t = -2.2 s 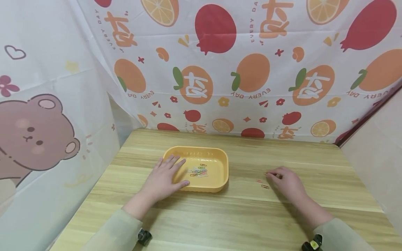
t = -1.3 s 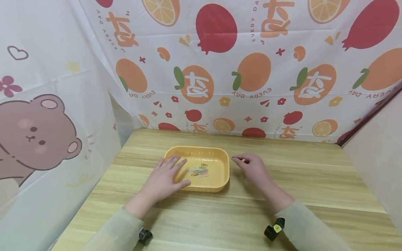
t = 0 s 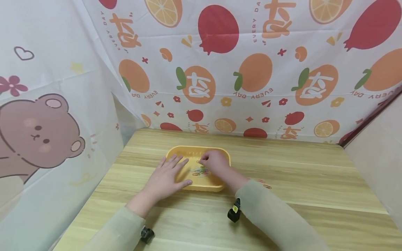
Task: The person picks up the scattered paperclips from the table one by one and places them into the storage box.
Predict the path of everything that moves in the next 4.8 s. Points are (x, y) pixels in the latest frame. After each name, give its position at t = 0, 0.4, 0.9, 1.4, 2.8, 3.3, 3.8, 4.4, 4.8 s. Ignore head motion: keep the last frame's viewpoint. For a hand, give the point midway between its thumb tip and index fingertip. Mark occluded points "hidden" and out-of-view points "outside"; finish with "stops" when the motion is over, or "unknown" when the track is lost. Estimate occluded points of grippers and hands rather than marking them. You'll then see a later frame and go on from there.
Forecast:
right hand: (189, 164) (189, 167) (187, 166) (185, 163) (212, 157) (245, 169) (257, 177) (257, 186) (257, 187)

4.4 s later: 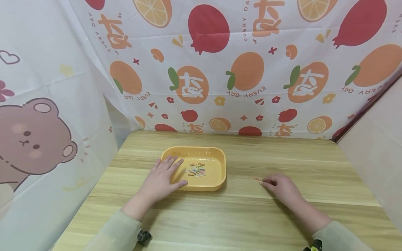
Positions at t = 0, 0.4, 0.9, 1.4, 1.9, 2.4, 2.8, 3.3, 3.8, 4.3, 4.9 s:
dark red paperclip: (263, 183) (262, 183) (262, 183) (263, 181) (264, 176) (261, 172) (252, 165) (232, 158) (206, 153) (195, 160) (191, 167)
right hand: (252, 184) (253, 186) (252, 186) (254, 183) (253, 179) (251, 175) (242, 168) (222, 160) (195, 155) (184, 162) (180, 171)

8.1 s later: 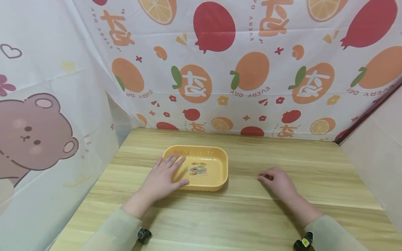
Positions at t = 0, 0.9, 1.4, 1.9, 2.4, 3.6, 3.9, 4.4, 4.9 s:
pink paperclip: (259, 179) (257, 179) (258, 179) (258, 179) (257, 179) (257, 177) (256, 175) (253, 171) (245, 163)
right hand: (249, 177) (247, 180) (247, 180) (248, 181) (247, 183) (248, 180) (247, 178) (243, 174) (233, 166)

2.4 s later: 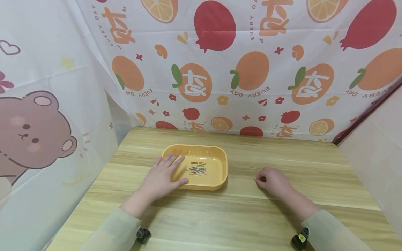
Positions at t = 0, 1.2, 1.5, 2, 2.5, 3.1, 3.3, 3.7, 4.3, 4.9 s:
pink paperclip: (256, 179) (256, 177) (255, 175) (252, 171) (244, 163) (223, 156) (214, 156) (200, 157) (196, 170) (200, 177)
right hand: (246, 183) (247, 179) (246, 178) (242, 174) (233, 165) (212, 158) (202, 157) (189, 158) (185, 174) (190, 180)

